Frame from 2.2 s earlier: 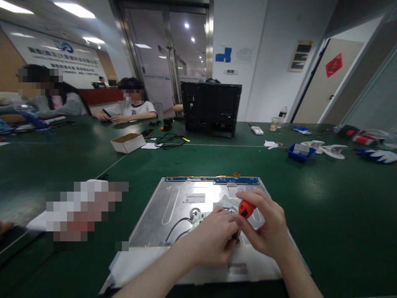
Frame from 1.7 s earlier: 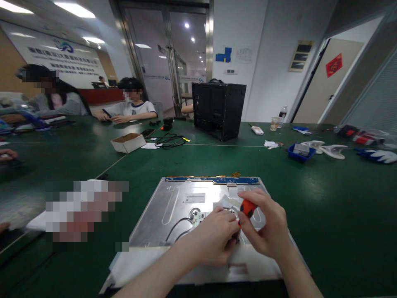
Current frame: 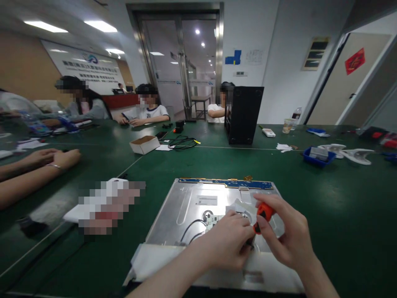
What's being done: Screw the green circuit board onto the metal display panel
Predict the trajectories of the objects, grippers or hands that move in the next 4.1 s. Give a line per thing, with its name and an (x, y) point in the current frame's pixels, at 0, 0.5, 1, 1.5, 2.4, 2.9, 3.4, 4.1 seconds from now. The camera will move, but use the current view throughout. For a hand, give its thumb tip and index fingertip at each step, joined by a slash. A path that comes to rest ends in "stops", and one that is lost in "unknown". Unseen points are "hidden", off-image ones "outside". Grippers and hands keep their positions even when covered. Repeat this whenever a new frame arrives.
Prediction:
right hand: (261, 218)/(253, 200) (255, 217)/(263, 215) (248, 206)/(251, 205) (249, 204)/(247, 196) (257, 211)/(259, 202) (253, 216)/(261, 209) (257, 213)/(255, 204) (258, 212)/(260, 203)

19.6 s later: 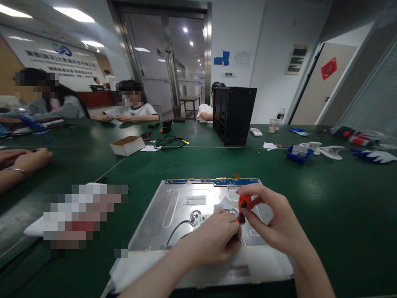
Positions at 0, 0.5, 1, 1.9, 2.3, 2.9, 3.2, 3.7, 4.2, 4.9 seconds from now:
right hand: (247, 211)/(238, 199) (245, 209)/(238, 197) (243, 209)/(237, 193) (243, 207)/(240, 193) (243, 206)/(238, 196) (244, 207)/(234, 195) (240, 209)/(237, 193) (243, 205)/(233, 190) (243, 210)/(235, 196) (242, 206)/(230, 193)

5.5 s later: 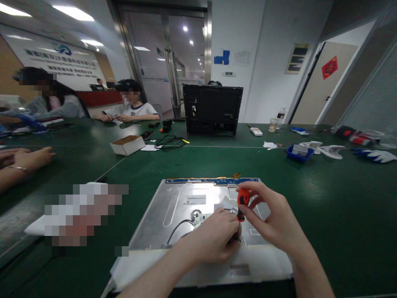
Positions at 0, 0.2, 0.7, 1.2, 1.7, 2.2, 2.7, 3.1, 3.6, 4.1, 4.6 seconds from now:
orange and black screwdriver: (243, 203) (243, 203) (243, 205) (239, 205) (240, 205) (240, 205) (243, 205) (243, 205) (244, 205) (246, 206) (259, 206)
right hand: (244, 206)/(238, 190) (245, 207)/(237, 193) (244, 209)/(236, 195) (244, 207)/(232, 194) (245, 208)/(233, 195) (242, 212)/(237, 196) (240, 209)/(238, 195) (242, 210)/(238, 195) (245, 211)/(237, 194) (243, 210)/(239, 196) (255, 209)/(256, 194)

